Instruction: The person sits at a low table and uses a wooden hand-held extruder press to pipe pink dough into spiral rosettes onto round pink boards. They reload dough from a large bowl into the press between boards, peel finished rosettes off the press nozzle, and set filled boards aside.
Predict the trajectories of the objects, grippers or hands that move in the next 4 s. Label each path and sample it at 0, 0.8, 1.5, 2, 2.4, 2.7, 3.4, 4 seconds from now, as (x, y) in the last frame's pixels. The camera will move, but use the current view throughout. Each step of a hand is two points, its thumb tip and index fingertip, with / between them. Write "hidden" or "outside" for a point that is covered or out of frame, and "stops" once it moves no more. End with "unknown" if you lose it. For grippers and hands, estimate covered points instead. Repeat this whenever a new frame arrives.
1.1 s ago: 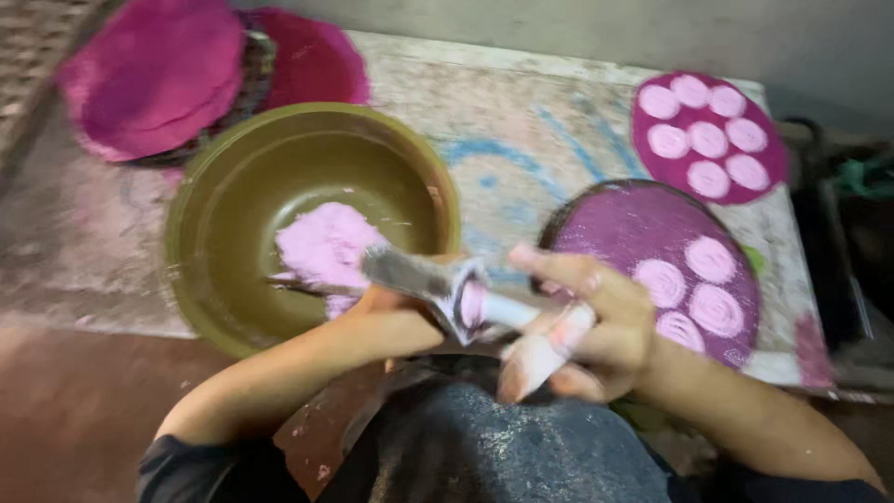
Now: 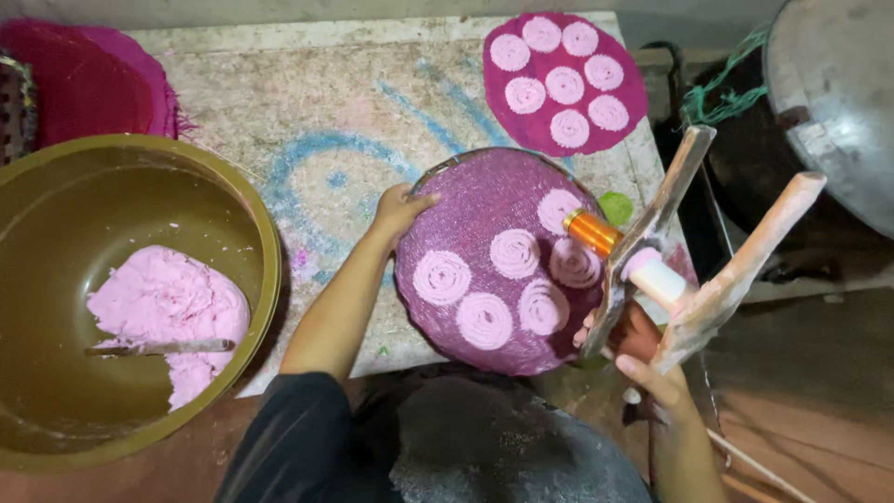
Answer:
wooden dough extruder press: (645, 268) (560, 247) (515, 264) (510, 248) (504, 242) (486, 235) (502, 247) (508, 210)
left hand: (452, 190)/(443, 186) (416, 245)/(414, 225) (437, 182)/(451, 166) (420, 147)/(430, 154) (413, 134)/(428, 143) (394, 123)/(411, 136) (410, 139)/(430, 150) (418, 87)/(441, 102)
right hand: (621, 366)/(608, 298) (616, 317)/(568, 275) (593, 293)/(554, 315) (572, 284)/(564, 330) (563, 274)/(552, 318) (545, 271)/(537, 318) (558, 279)/(557, 337) (555, 244)/(537, 262)

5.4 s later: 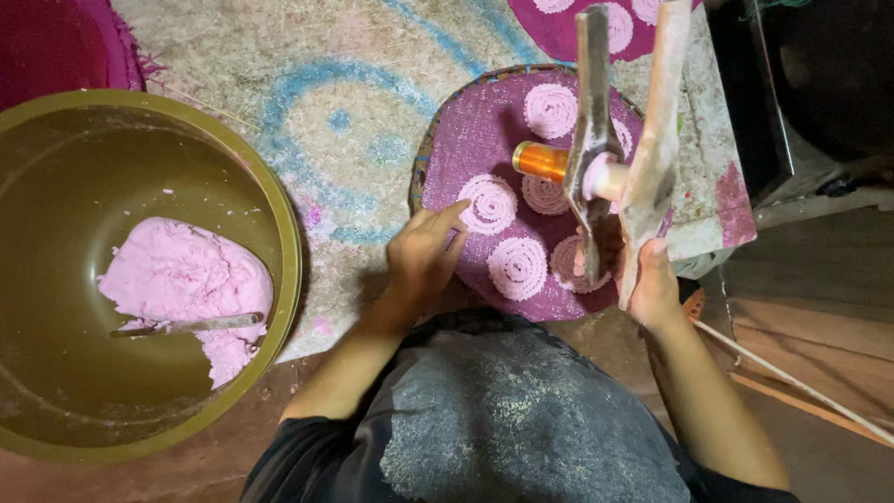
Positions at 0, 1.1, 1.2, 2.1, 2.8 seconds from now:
wooden dough extruder press: (608, 176) (648, 176) (608, 171) (540, 70) (572, 51)
left hand: (465, 233)/(467, 202) (458, 228)/(473, 211) (465, 176)/(477, 139) outside outside
right hand: (664, 243)/(599, 216) (704, 242)/(630, 226) (673, 225)/(604, 230) (597, 99)/(598, 154) (636, 73)/(633, 151)

